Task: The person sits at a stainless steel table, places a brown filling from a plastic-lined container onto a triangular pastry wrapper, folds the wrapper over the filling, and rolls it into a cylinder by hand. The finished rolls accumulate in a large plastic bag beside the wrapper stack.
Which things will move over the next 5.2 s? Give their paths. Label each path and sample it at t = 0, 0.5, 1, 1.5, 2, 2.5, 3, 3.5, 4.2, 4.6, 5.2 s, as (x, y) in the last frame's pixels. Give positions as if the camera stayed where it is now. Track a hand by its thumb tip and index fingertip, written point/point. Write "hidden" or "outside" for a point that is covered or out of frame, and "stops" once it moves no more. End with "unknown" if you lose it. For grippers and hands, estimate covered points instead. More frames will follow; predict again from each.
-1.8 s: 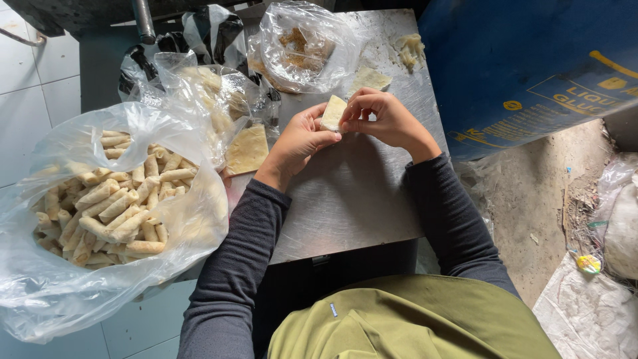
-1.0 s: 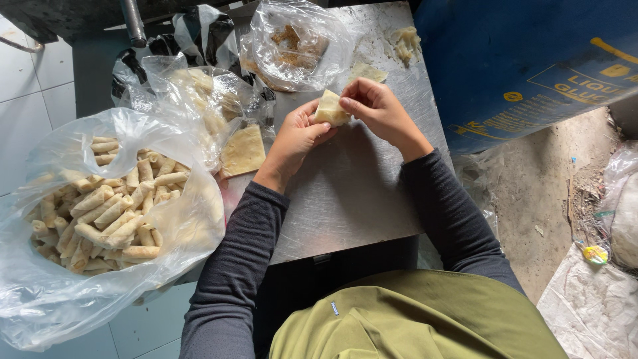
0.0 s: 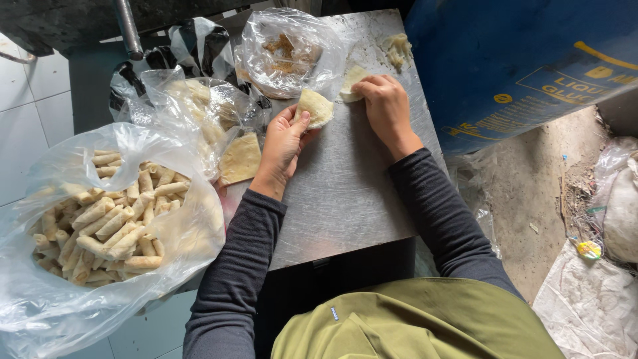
thin triangular pastry wrapper: hidden hidden hidden hidden (368, 71) (389, 72) (355, 88) (352, 87) (360, 84) stops
left hand: (307, 111)/(313, 104) (310, 112)/(315, 105) (301, 103)/(324, 108) (324, 118)/(327, 115) (314, 113)/(317, 108) (315, 113)/(319, 107) (314, 113)/(318, 107) (314, 114)/(319, 108) (299, 99)/(334, 108) (332, 123)/(334, 108) (329, 123)/(326, 104)
right hand: (363, 89)/(356, 88) (362, 95)/(354, 94) (336, 125)/(336, 102) (331, 126)/(329, 115) (376, 72)/(374, 68) (398, 62)/(392, 62) (359, 101)/(355, 98) (357, 101)/(353, 98) (335, 129)/(334, 120) (338, 119)/(334, 115) (331, 123)/(329, 121)

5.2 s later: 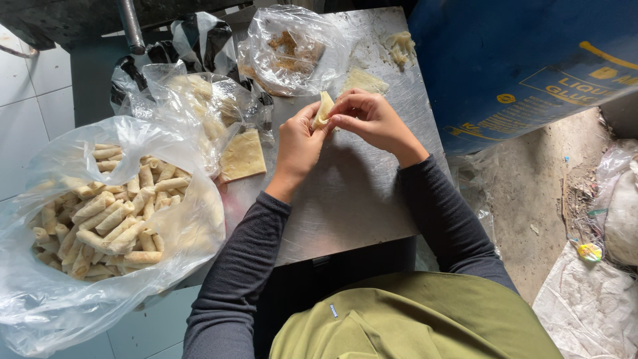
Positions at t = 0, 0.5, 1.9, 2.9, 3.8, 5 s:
small stack of triangular pastry wrappers: (324, 110) (327, 109) (324, 100) (335, 101) (330, 100) (315, 105)
thin triangular pastry wrapper: hidden (335, 107) (357, 83) (360, 73) (360, 73) hidden
thin triangular pastry wrapper: hidden hidden hidden (344, 94) (339, 94) (359, 88)
left hand: (331, 120)/(329, 101) (325, 114)/(329, 100) (317, 106)/(320, 94) (327, 103)/(332, 98) (324, 94)/(328, 92) (313, 107)/(312, 102)
right hand: (333, 120)/(331, 118) (342, 107)/(339, 101) (357, 99)/(358, 91) (357, 84)/(348, 85) (352, 88)/(343, 87) (364, 100)/(361, 99)

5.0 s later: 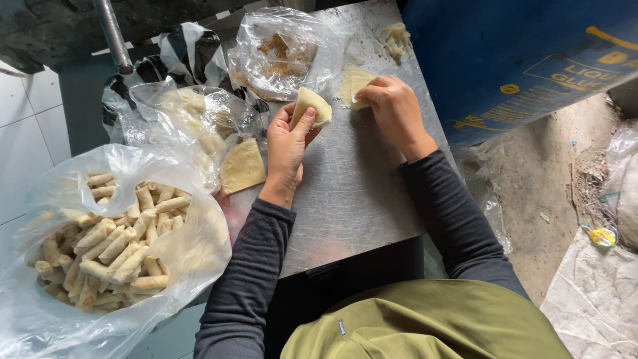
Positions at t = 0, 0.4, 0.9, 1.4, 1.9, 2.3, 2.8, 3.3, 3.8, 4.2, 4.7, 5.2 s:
small stack of triangular pastry wrappers: (312, 108) (316, 110) (320, 112) (318, 111) (330, 112) (321, 112) (321, 112) (319, 111) (333, 114) (326, 117) (337, 123) (326, 117)
thin triangular pastry wrapper: (356, 88) (354, 88) (391, 60) (356, 87) (361, 83) (361, 83) (361, 83) hidden hidden hidden hidden hidden
thin triangular pastry wrapper: hidden hidden hidden hidden hidden hidden (395, 63) (362, 92) (364, 87) stops
thin triangular pastry wrapper: hidden hidden hidden hidden hidden hidden hidden hidden hidden hidden (347, 119) (395, 71)
left hand: (310, 111)/(309, 105) (316, 113)/(314, 106) (317, 114)/(316, 107) (317, 113)/(316, 106) (327, 124)/(334, 103) (324, 117)/(325, 103) (310, 110)/(313, 104) (311, 112)/(313, 104) (322, 118)/(333, 103) (328, 119)/(327, 108) (329, 119)/(329, 117) (313, 115)/(319, 109)
right hand: (362, 99)/(359, 98) (364, 104)/(357, 101) (384, 71)/(381, 67) (362, 103)/(358, 101) (341, 125)/(343, 111) (335, 128)/(334, 111) (391, 59)/(389, 55) (370, 105)/(365, 104) (343, 131)/(342, 113) (336, 124)/(334, 111) (350, 118)/(347, 115) (388, 76)/(391, 74)

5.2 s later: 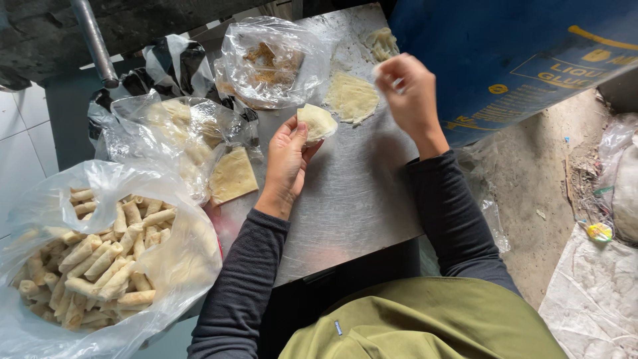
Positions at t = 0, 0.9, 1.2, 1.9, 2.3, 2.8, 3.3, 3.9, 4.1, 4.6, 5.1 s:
thin triangular pastry wrapper: (379, 74) (346, 93) (346, 93) (346, 93) (346, 93) (346, 93) (346, 93) hidden hidden hidden hidden
thin triangular pastry wrapper: hidden hidden hidden hidden hidden (338, 118) (374, 68) (359, 105) (360, 107) (350, 95) (350, 95)
left hand: (302, 121)/(308, 115) (300, 116)/(315, 110) (325, 133)/(331, 110) (323, 128)/(320, 106) (324, 129)/(319, 105) (324, 131)/(325, 109) (315, 126)/(311, 106) (316, 126)/(314, 106) (318, 126)/(316, 107) (328, 128)/(327, 112) (319, 127)/(322, 116)
right hand: (375, 80)/(378, 77) (353, 122)/(355, 106) (337, 136)/(336, 123) (331, 127)/(327, 123) (329, 130)/(331, 122) (347, 111)/(342, 108) (374, 78)/(378, 62) (369, 119)/(364, 116) (369, 121)/(364, 119) (328, 147)/(336, 124) (369, 85)/(363, 83)

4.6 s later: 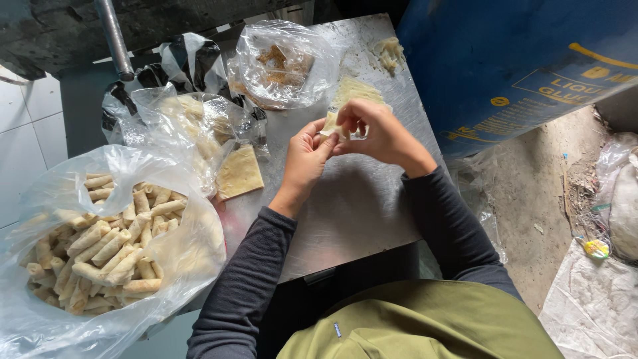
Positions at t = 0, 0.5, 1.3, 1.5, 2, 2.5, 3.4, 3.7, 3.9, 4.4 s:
small stack of triangular pastry wrappers: (333, 126) (331, 132) (330, 128) (334, 130) (334, 130) (333, 130) (361, 127) (372, 127) (370, 129) (374, 125)
thin triangular pastry wrapper: hidden (371, 101) (369, 117) (367, 113) (367, 113) (367, 113) hidden hidden hidden hidden
thin triangular pastry wrapper: hidden hidden hidden hidden (340, 127) (387, 83) (374, 137) hidden hidden hidden
left hand: (335, 132)/(334, 117) (326, 131)/(329, 120) (329, 143)/(329, 115) (334, 147)/(334, 113) (338, 138)/(339, 117) (322, 129)/(329, 122) (358, 135)/(363, 118) (368, 133)/(360, 119) (366, 136)/(355, 120) (377, 133)/(357, 114)
right hand: (334, 150)/(343, 128) (377, 93)/(371, 90) (375, 136)/(371, 126) (359, 145)/(362, 124) (344, 127)/(344, 127) (387, 85)/(386, 82) (367, 124)/(364, 114) (376, 120)/(379, 115) (378, 122)/(380, 116) (383, 117)/(387, 111)

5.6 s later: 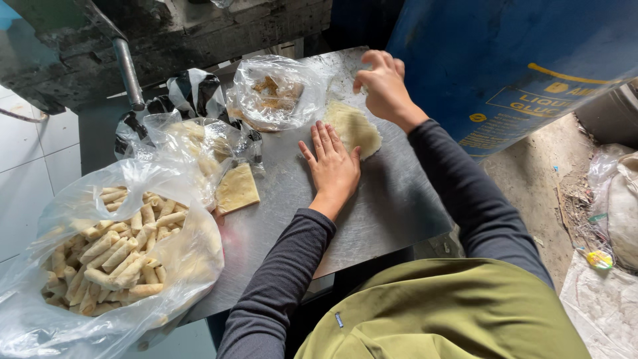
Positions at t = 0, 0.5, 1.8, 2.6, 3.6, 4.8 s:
right hand: (377, 92)/(357, 94) (390, 127)/(358, 125) (394, 78)/(356, 70) (385, 99)/(357, 106) (369, 95)/(332, 111) (380, 112)/(342, 119)

